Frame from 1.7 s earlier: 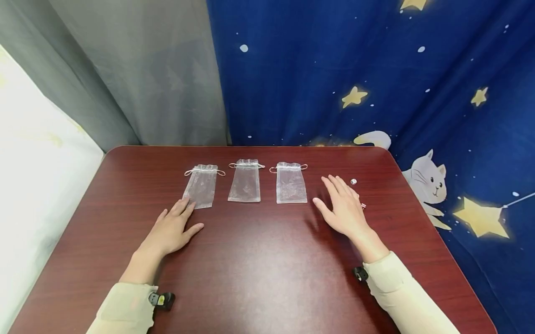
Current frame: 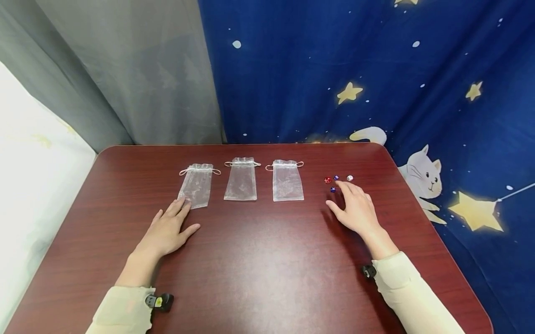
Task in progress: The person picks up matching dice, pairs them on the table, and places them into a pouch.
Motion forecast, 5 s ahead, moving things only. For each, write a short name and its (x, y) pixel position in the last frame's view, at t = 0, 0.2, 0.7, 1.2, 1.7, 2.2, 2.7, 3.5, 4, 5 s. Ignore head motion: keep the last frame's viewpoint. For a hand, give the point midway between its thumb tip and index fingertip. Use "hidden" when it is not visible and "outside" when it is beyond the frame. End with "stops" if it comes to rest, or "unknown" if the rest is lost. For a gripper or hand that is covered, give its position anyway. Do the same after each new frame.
red die: (360, 203) (360, 203) (360, 203) (360, 203) (360, 203) (360, 203) (360, 202) (354, 197) (348, 196) (328, 197)
right hand: (328, 192) (330, 195) (345, 190) (350, 196) (353, 203) (354, 205) (355, 203) (349, 198) (342, 197) (322, 199)

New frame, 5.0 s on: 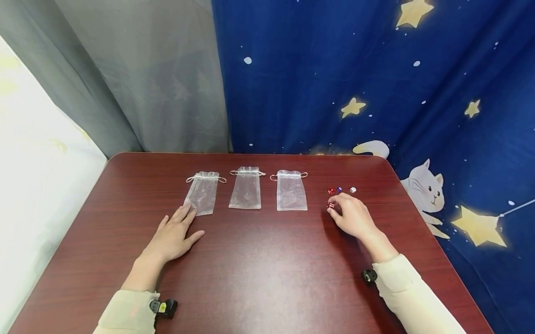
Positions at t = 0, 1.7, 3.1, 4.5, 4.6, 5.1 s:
red die: (332, 206) (307, 214) (281, 220) (251, 239) stops
right hand: (325, 208) (299, 216) (273, 222) (243, 242) stops

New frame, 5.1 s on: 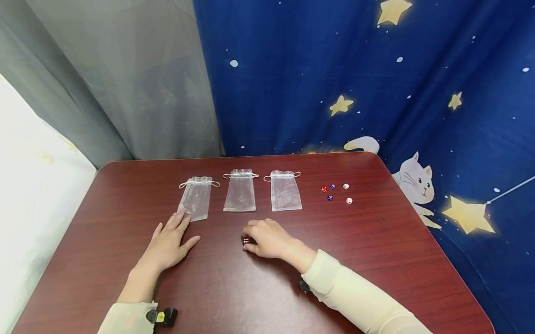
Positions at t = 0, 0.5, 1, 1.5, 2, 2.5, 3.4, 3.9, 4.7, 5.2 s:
right hand: (239, 245) (243, 239) (257, 229) (267, 223) (277, 218) (287, 215) (300, 206) (307, 198) (319, 190) (318, 189)

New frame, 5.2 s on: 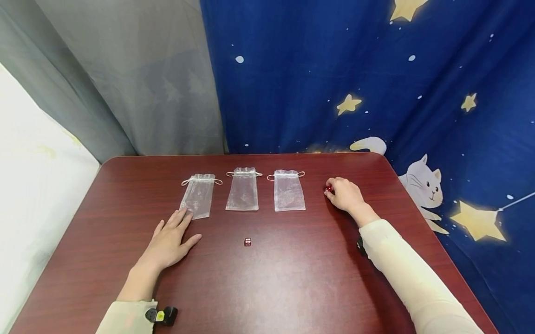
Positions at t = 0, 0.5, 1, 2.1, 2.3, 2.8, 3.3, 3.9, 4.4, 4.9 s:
red die: (329, 188) (327, 187) (318, 186) (297, 197) (293, 202) (282, 213) (274, 224) (268, 237) (266, 239) (265, 241)
right hand: (322, 189) (321, 188) (310, 187) (290, 200) (286, 204) (274, 215) (266, 226) (261, 240) (258, 242) (260, 233)

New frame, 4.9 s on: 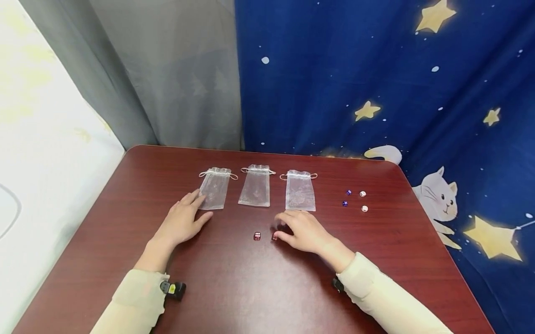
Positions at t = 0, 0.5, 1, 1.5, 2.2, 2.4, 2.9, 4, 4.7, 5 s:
sheer white drawstring pouch: (214, 188) (214, 188) (215, 190) (216, 193) (227, 194) (229, 193) (241, 200) (246, 205) (252, 208) (248, 207)
left hand: (202, 205) (202, 184) (198, 182) (202, 190) (209, 192) (211, 191) (220, 200) (223, 194) (228, 208) (226, 206)
right hand: (271, 229) (272, 218) (275, 217) (276, 218) (270, 214) (269, 212) (265, 201) (257, 200) (256, 203) (252, 205)

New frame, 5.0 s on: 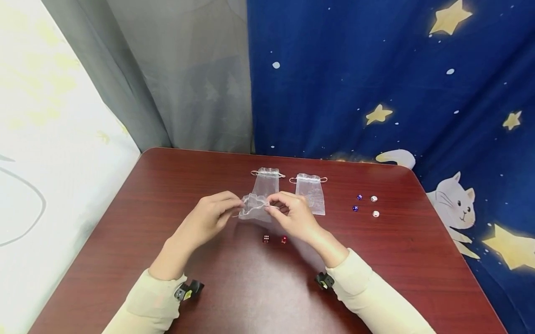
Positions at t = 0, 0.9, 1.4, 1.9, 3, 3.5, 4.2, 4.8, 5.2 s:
red die: (266, 238) (266, 238) (266, 238) (266, 234) (269, 199) (254, 203) (244, 226) stops
sheer white drawstring pouch: (257, 209) (246, 201) (244, 203) (244, 205) (248, 211) (256, 214) (251, 211) stops
left hand: (235, 207) (221, 203) (220, 204) (219, 205) (226, 209) (237, 210) (233, 208) stops
right hand: (260, 207) (258, 230) (256, 242) (258, 236) (260, 201) (246, 203) (263, 201) (280, 212) (280, 221)

